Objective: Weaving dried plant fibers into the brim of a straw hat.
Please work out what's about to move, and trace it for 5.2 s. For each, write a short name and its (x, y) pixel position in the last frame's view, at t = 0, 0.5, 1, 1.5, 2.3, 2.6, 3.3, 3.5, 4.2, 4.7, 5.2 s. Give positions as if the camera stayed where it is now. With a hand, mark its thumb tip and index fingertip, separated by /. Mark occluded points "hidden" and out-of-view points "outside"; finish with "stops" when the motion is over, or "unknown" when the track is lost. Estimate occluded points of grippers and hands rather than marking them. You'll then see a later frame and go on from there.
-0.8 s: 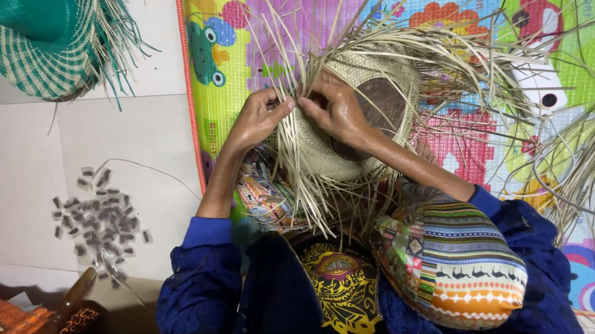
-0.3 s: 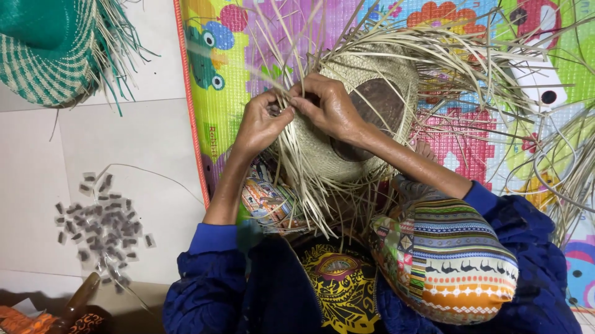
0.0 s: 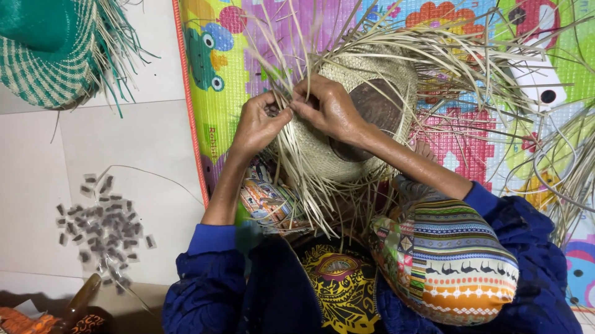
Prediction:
left hand: (291, 111)/(291, 107) (289, 109)/(292, 111) (292, 105)/(294, 108) (292, 105)/(292, 105) (293, 103)/(296, 98) (295, 99)/(295, 95) (296, 98)/(295, 104) (296, 99)/(295, 91) (292, 86)/(290, 89) (287, 100)/(280, 108) (291, 112)/(288, 114)
right hand: (294, 107)/(295, 97) (304, 121)/(301, 116) (308, 122)/(299, 118) (308, 123)/(299, 120) (300, 100)/(302, 92) (301, 110)/(303, 105) (302, 85)/(304, 79) (305, 96)/(306, 87) (304, 154)/(294, 158) (306, 164)/(292, 163) (302, 111)/(297, 95)

